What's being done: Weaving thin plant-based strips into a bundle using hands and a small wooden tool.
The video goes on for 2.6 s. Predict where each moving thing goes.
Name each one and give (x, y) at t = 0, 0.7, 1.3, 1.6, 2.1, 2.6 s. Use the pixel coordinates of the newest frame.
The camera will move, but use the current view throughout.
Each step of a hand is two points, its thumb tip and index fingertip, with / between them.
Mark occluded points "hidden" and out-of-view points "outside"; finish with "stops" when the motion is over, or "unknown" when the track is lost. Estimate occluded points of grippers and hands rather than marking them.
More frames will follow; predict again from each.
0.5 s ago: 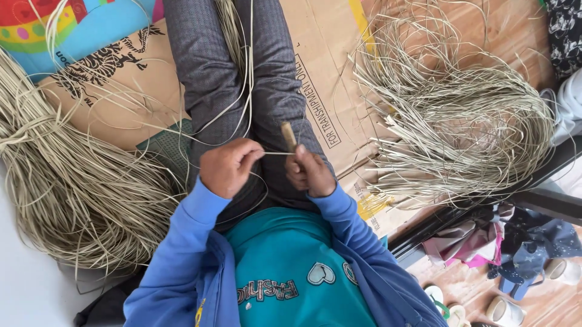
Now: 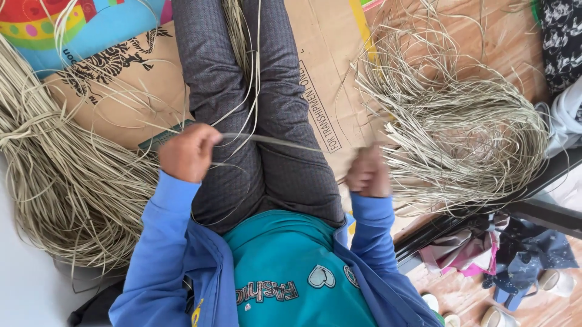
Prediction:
small flat wooden tool: (374, 143) (399, 132) (294, 123) (290, 125) (319, 135) (364, 181)
thin dried plant strip: (259, 138) (274, 114) (284, 132) (287, 133) (283, 135) (288, 144)
left hand: (209, 133)/(206, 136) (266, 111)/(249, 112) (281, 136)/(281, 137) (286, 136)/(285, 138) (259, 124)/(255, 127) (255, 117)/(249, 120)
right hand: (394, 143)/(387, 165) (407, 145)/(376, 162) (294, 139)/(289, 151) (295, 141)/(288, 153) (329, 140)/(324, 169) (373, 187)/(354, 212)

